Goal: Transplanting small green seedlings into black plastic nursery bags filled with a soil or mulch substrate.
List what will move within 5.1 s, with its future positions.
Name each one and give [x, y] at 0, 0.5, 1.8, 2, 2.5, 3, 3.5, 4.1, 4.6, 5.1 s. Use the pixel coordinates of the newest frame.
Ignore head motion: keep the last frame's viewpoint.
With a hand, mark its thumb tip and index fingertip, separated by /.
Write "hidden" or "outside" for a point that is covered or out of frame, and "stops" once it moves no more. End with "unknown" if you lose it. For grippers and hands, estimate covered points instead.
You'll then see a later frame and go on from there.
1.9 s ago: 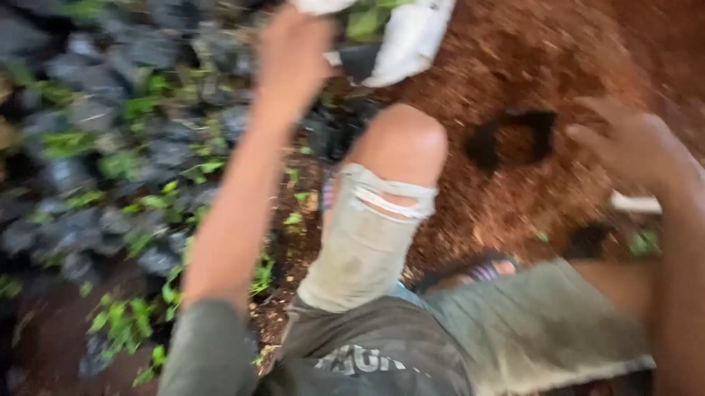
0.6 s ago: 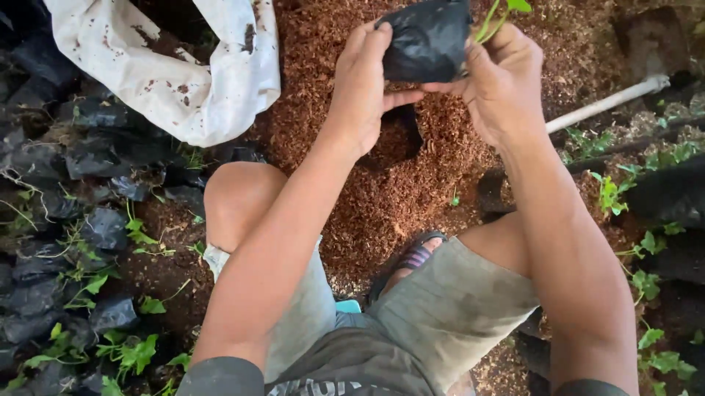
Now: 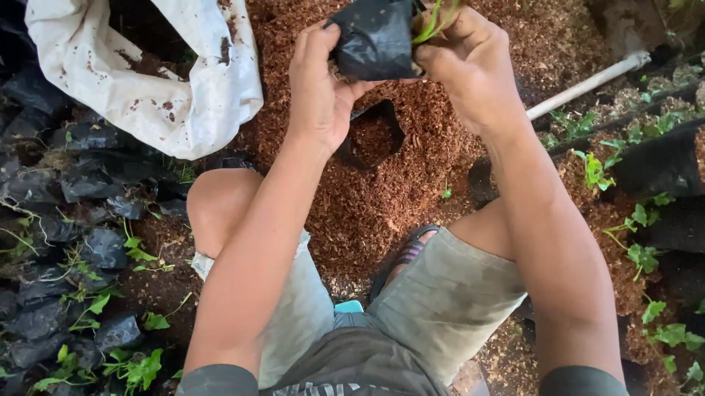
green seedling with soil root ball: [424, 30] [383, 64] [408, 33] [409, 27] [386, 31] [414, 60] [386, 84] [391, 93] [383, 87] [401, 46]
small black plastic nursery bag: [372, 41] [359, 69] [360, 46] [361, 42] [353, 54] [380, 75] [371, 99] [373, 102] [365, 100] [367, 63]
left hand: [334, 34]/[345, 22] [345, 40]/[377, 51] [321, 39]/[332, 30] [319, 40]/[327, 29] [312, 49]/[346, 43] [344, 64]/[377, 61] [353, 65]/[389, 72] [366, 65]/[389, 87] [357, 70]/[379, 83] [335, 48]/[340, 63]
right hand: [420, 61]/[414, 26] [419, 87]/[408, 48] [403, 60]/[413, 71] [396, 63]/[408, 73] [466, 102]/[455, 98] [573, 72]/[617, 17] [432, 73]/[419, 52] [413, 100]/[399, 100] [411, 102]/[426, 108] [410, 71]/[401, 54]

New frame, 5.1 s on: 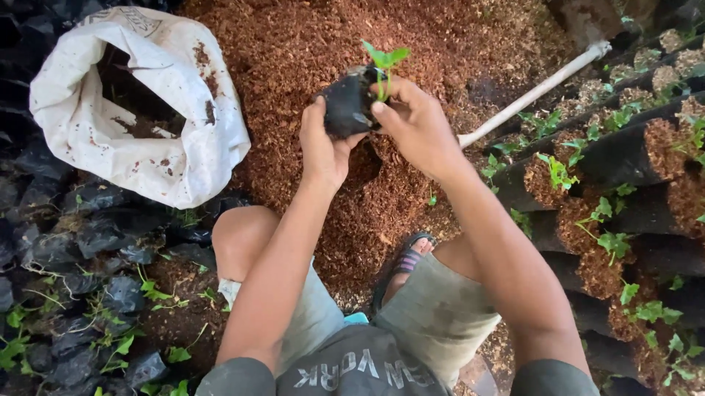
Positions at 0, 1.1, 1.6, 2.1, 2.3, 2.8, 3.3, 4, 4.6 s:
green seedling with soil root ball: [374, 88] [393, 95] [414, 103] [417, 100] [418, 98] [405, 104] [405, 99] [442, 146] [367, 117]
small black plastic nursery bag: [348, 105] [355, 111] [381, 121] [385, 118] [385, 116] [370, 119] [366, 116] [154, 55] hidden
left hand: [321, 95]/[326, 105] [320, 119]/[319, 113] [348, 126]/[344, 110] [351, 127]/[352, 112] [354, 127]/[354, 114] [338, 126]/[325, 119] [325, 120]/[311, 114] [144, 80]/[146, 65] [211, 268]/[203, 257]
right hand: [383, 108]/[375, 95] [389, 116]/[387, 115] [401, 111]/[405, 113] [403, 105]/[405, 108] [404, 107]/[406, 109] [387, 105]/[389, 119] [408, 94]/[405, 104] [456, 135]/[456, 136] [376, 111]/[382, 111]

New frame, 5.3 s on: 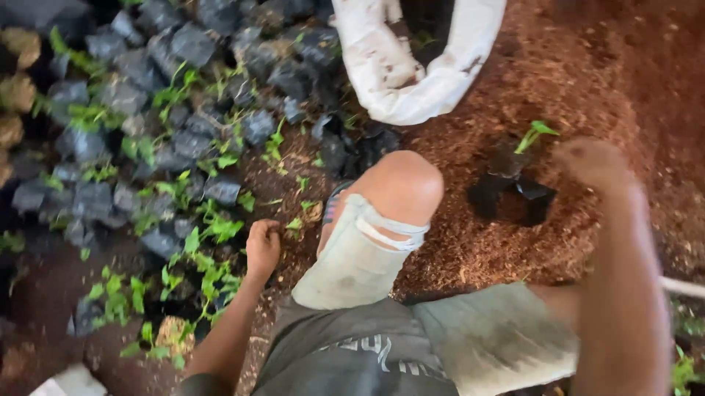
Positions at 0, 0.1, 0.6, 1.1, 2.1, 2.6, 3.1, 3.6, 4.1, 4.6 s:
green seedling with soil root ball: [237, 198] [237, 198] [237, 198] [238, 193] [267, 124] [655, 74] [697, 109] [692, 86] [701, 99] outside
small black plastic nursery bag: [221, 191] [221, 191] [221, 191] [222, 185] [258, 129] [624, 68] [668, 107] [652, 98] [649, 111] [676, 93]
left hand: [272, 235]/[275, 225] [265, 241]/[268, 230] [240, 239]/[236, 228] [234, 196]/[213, 192] [246, 124]/[249, 126] [627, 33]/[618, 27] [700, 64]/[689, 70] [671, 50]/[647, 65] [685, 78]/[658, 82] [652, 69]/[694, 17]
right hand: [559, 154]/[560, 153] [582, 157]/[587, 159] [595, 180]/[592, 171] [595, 175]/[600, 168] [554, 157]/[561, 141] [635, 129]/[667, 104] outside outside [676, 125]/[698, 109] [697, 116]/outside

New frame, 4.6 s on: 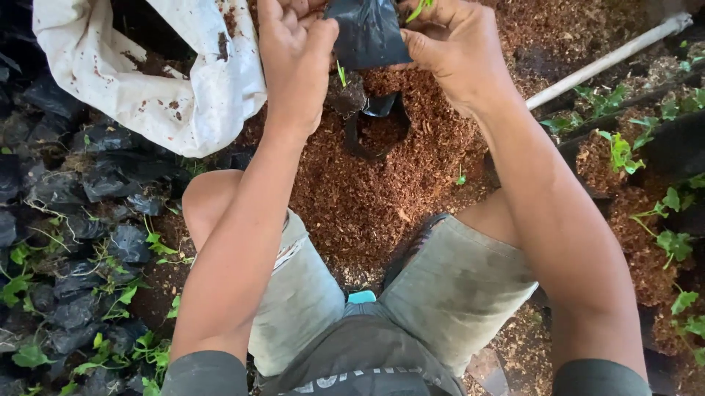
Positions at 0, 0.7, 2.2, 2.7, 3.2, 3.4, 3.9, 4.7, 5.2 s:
green seedling with soil root ball: [410, 13] hidden [483, 22] [416, 51] [447, 73] [455, 82] [446, 76] [448, 77] [444, 85]
small black plastic nursery bag: [367, 33] [413, 17] hidden hidden hidden hidden hidden hidden hidden
left hand: [331, 31]/outside [381, 65]/outside outside [430, 38]/[417, 48] [424, 52]/[436, 61] [432, 62]/[447, 73] [439, 59]/[447, 53] [433, 109]/[434, 83] [444, 67]/[448, 87]
right hand: [392, 40]/[394, 17] outside [525, 10]/outside [448, 46]/[438, 29] [469, 93]/[471, 69] [485, 103]/[485, 87] [448, 94]/[463, 55] [474, 90]/[469, 61] [470, 92]/[467, 79]

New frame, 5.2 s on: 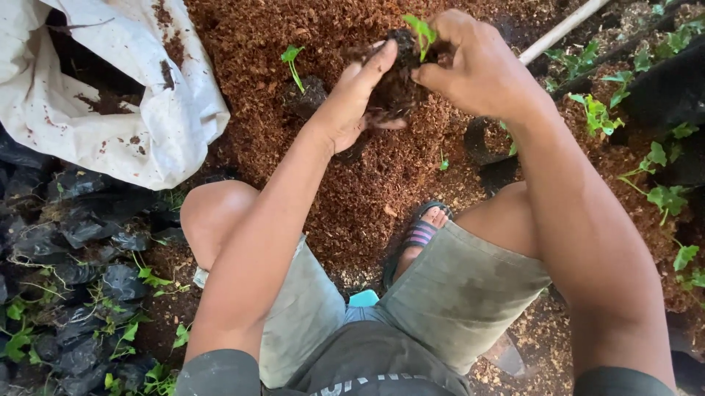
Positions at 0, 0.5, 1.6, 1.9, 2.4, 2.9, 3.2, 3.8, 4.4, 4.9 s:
green seedling with soil root ball: [305, 96] hidden [317, 85] [324, 39] [342, 9] [303, 10] outside outside outside outside
green seedling with soil root ball: [397, 72] [426, 63] [380, 96] stops
left hand: [397, 50]/[412, 68] [401, 88]/[405, 78] [306, 71]/[301, 81] [310, 24]/[304, 28] [298, 1]/outside outside outside outside outside outside
right hand: [433, 71]/[427, 57] [460, 50]/[443, 33] [427, 69]/[426, 52] [383, 71]/[384, 22] [352, 50]/outside [325, 24]/outside [309, 3]/outside [301, 14]/outside outside [305, 8]/outside

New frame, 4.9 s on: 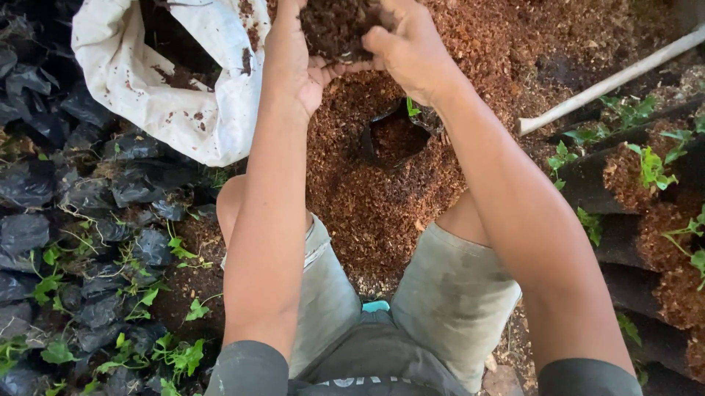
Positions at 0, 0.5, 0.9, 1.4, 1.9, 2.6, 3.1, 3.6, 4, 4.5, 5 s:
green seedling with soil root ball: [339, 26] [346, 32] [344, 31] [348, 27] [345, 39] [350, 36] [345, 41] [346, 44] [345, 50] [353, 47] [356, 51]
left hand: outside/[330, 7] [333, 10]/outside outside [333, 8]/[325, 4] [334, 10]/[337, 20] [336, 14]/[323, 21] [319, 5]/[308, 42] [321, 3]/outside [337, 49]/[327, 22] [335, 13]/[319, 7] [310, 18]/outside
right hand: [366, 39]/[343, 1] [376, 24]/[354, 3] [344, 59]/outside [338, 42]/[338, 15] [344, 26]/[337, 18] [349, 48]/[337, 34] [339, 47]/[332, 34] [359, 68]/[336, 7] [355, 35]/[345, 34] [358, 64]/[340, 10] [365, 72]/[350, 18]

